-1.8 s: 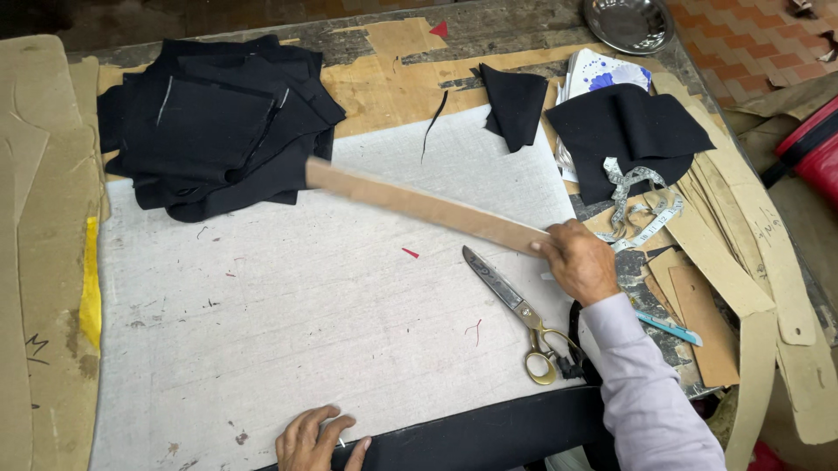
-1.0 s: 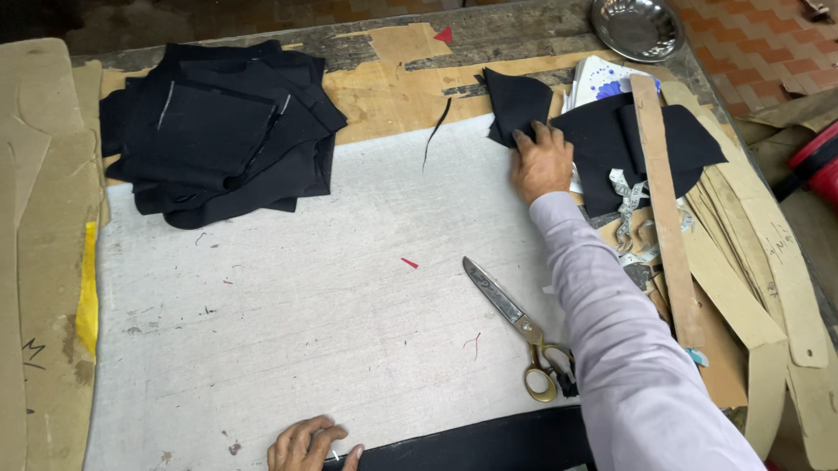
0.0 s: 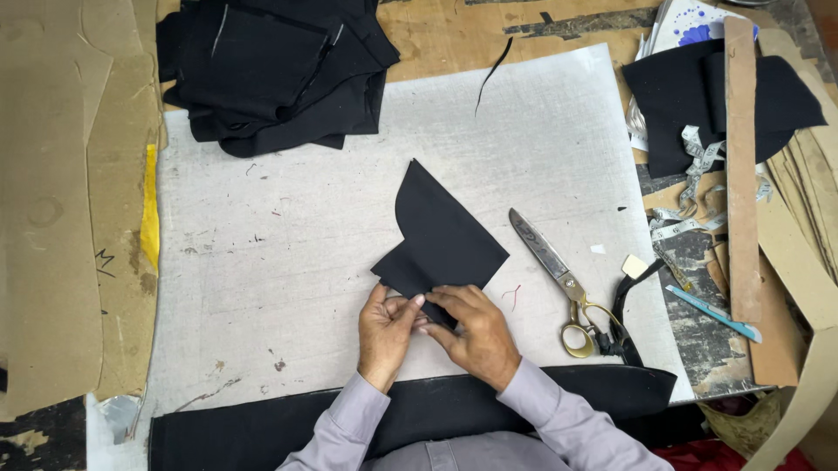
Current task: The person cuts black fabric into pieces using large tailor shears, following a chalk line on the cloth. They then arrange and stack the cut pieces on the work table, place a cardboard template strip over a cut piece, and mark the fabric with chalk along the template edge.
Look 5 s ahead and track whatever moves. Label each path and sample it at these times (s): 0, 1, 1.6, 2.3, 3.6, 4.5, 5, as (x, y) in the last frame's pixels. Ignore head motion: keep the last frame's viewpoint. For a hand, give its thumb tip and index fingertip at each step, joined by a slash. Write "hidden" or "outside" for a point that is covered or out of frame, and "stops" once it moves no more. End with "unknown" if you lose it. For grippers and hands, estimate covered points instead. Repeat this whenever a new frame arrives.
black fabric piece with notched dome: (443, 242) (448, 244) (425, 251) (411, 259) (397, 255) stops
left hand: (418, 298)/(406, 276) (431, 301)/(417, 308) (313, 271)/(305, 245) (304, 246)/(294, 240) (295, 245)/(281, 245) (485, 343)/(475, 326) (487, 344)/(479, 333)
right hand: (432, 324)/(435, 297) (452, 288)/(450, 284) (517, 313)/(518, 298) (495, 340)/(491, 331) (557, 280)/(565, 248) (579, 316)/(592, 305) (589, 320)/(597, 314)

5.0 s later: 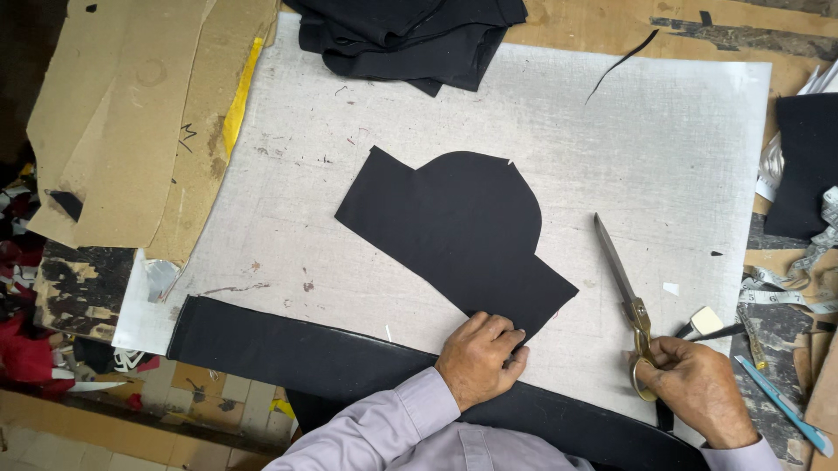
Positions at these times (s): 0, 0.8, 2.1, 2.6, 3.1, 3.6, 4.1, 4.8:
large brass-handled tailor shears: (639, 314) (689, 385) (632, 372) (632, 371) (630, 371) (628, 372) (630, 372) (589, 341)
left hand: (523, 348)/(518, 335) (527, 343)/(523, 341) (527, 352)/(523, 354) (526, 353)/(523, 356) (527, 355)/(524, 358) (528, 360)/(524, 361) (528, 360)/(524, 363) (537, 374)/(534, 366)
right hand: (633, 365)/(645, 362) (711, 445)/(751, 463) (648, 428)/(675, 432) (647, 427)/(672, 430) (647, 425)/(683, 438) (644, 432)/(681, 440) (640, 418)/(676, 438) (601, 388)/(634, 403)

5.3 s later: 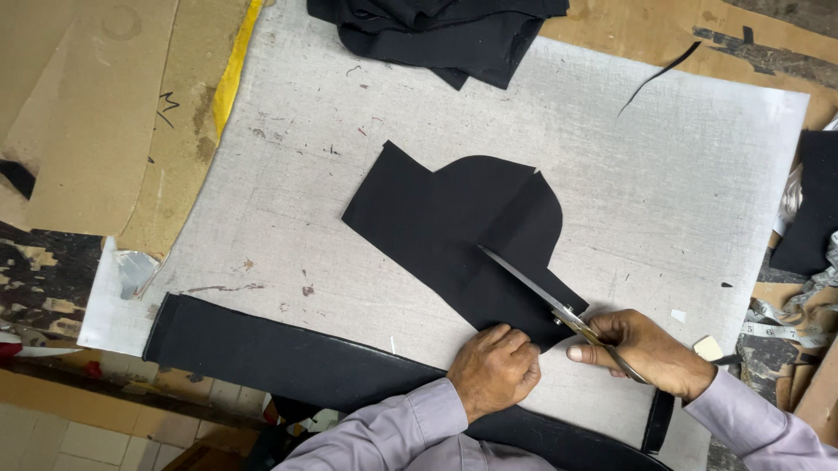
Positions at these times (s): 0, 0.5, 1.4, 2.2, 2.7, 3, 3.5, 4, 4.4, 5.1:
large brass-handled tailor shears: (568, 317) (547, 297) (510, 265) (512, 224) (721, 249) (685, 243) (673, 235) (702, 236) stops
black fabric piece with notched dome: (478, 242) (491, 247) (514, 248) (520, 211) (520, 211) (520, 211) (520, 211) (529, 218) (506, 242) (490, 300)
rectangular black fabric strip: hidden hidden hidden (472, 266) (495, 290) (525, 316) outside outside stops
left hand: (536, 360)/(530, 353) (554, 369)/(544, 370) (582, 395)/(569, 392) (536, 326)/(535, 321) (428, 237)/(421, 232) (492, 293)/(479, 273) outside (458, 192)/(455, 181) (432, 227)/(422, 231) (437, 311)/(448, 314)
right hand: (571, 352)/(591, 362) (560, 339)/(584, 349) (533, 310)/(557, 318) (530, 269)/(554, 270) (669, 256)/(675, 281) (638, 264)/(658, 278) (618, 260)/(638, 269) (645, 260)/(672, 267) (645, 252)/(669, 264) (641, 248)/(665, 262)

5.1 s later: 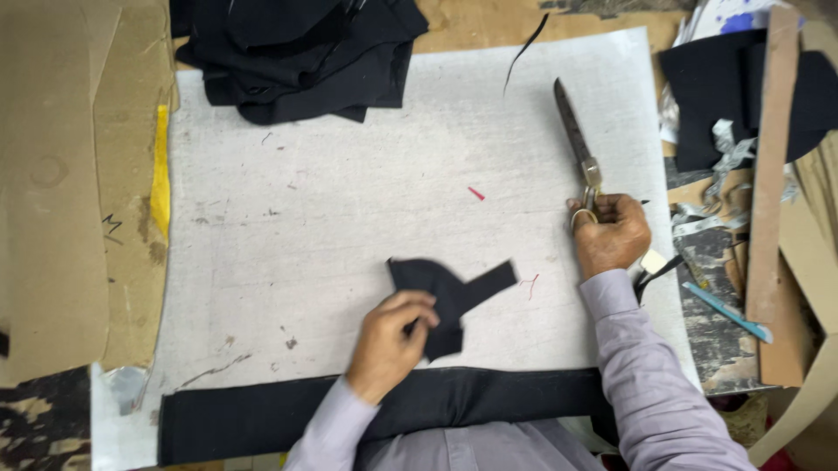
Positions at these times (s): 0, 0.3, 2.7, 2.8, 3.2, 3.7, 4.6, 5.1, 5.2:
large brass-handled tailor shears: (591, 174) (574, 180) (565, 189) stops
paddle-shaped black fabric piece: (733, 94) (733, 94) (733, 94) (733, 94) (731, 93) (755, 34) (459, 240) (428, 322) (443, 330)
left hand: (413, 325)/(423, 324) (263, 339)/(253, 318) unknown
right hand: (573, 201)/(597, 205) (574, 217)/(591, 203) (549, 239)/(559, 222) (604, 189)/(619, 168) (691, 136)/(700, 115) (722, 86)/(733, 68) (538, 214)/(529, 156) (608, 299)/(617, 274) (595, 312)/(598, 285)

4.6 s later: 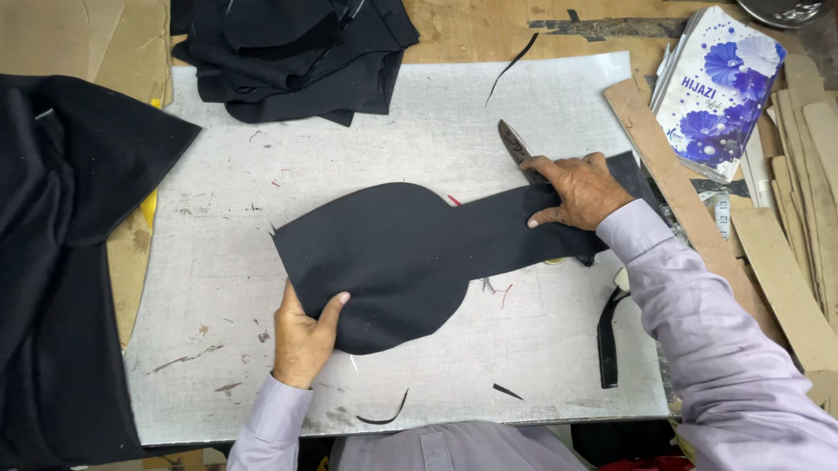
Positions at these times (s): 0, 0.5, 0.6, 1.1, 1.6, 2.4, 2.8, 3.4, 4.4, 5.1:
straight brown cardboard template strip: (681, 196) (681, 196) (681, 196) (689, 198) (607, 163) (440, 310) (442, 305) (426, 314) (442, 306) (444, 304)
large brass-handled tailor shears: (521, 154) (521, 154) (521, 154) (521, 154) (521, 154) (521, 154) (521, 154) (521, 154) (521, 154) (561, 183)
paddle-shaped black fabric piece: (452, 249) (419, 325) (434, 334) (440, 322) (438, 323) (445, 338) stops
blue utility cutter: (812, 314) (812, 314) (812, 314) (812, 314) (812, 314) (812, 314) (812, 314) (734, 322) (586, 322) (552, 230)
left hand: (345, 296)/(326, 265) (251, 335)/(243, 302) (277, 333)/(267, 301) (292, 354)/(277, 327) (294, 360)/(288, 336) (314, 352)/(307, 318) (307, 352)/(301, 321) (291, 346)/(279, 317) (308, 342)/(303, 312) (313, 342)/(307, 311)
right hand: (531, 227)/(526, 170) (595, 315)/(604, 291) (581, 327)/(586, 300) (658, 225)/(700, 196) (638, 243)/(647, 212) (497, 336)/(491, 313) (510, 330)/(513, 308) (743, 348)/(744, 337) (584, 327)/(598, 303) (550, 240)/(569, 203)

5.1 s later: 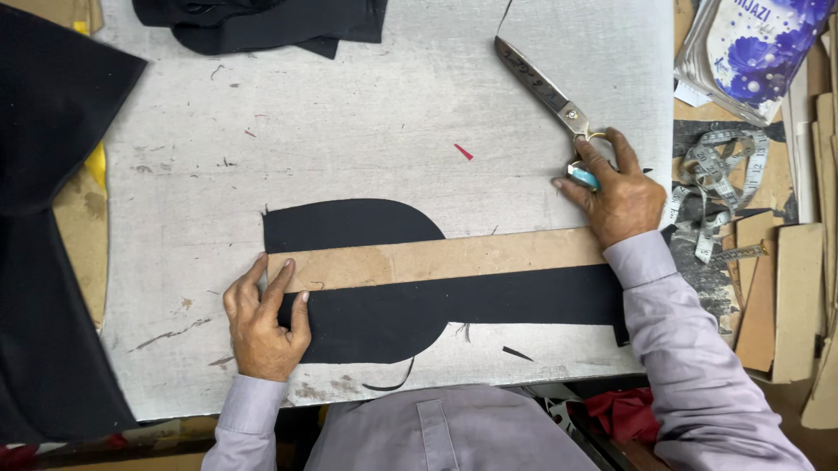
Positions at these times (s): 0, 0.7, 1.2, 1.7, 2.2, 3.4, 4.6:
straight brown cardboard template strip: (445, 258) (453, 261) (451, 261) (461, 259) (482, 261) (456, 248) (463, 275)
small curved black fabric offcut: hidden hidden hidden hidden hidden (350, 210) (398, 121)
blue utility cutter: (584, 177) (522, 281) (709, 199) (418, 235) (344, 256) (372, 199) (535, 308)
left hand: (302, 297)/(293, 265) (311, 300)/(303, 272) (310, 300)/(309, 278) (313, 298)/(323, 275) (334, 301)/(341, 283) (317, 285)/(325, 263) (307, 301)/(317, 277)
right hand: (554, 184)/(578, 142) (512, 277)/(520, 239) (715, 190)/(714, 172) (468, 243)/(448, 235) (330, 256)/(311, 246) (389, 212)/(400, 192) (522, 296)/(530, 270)

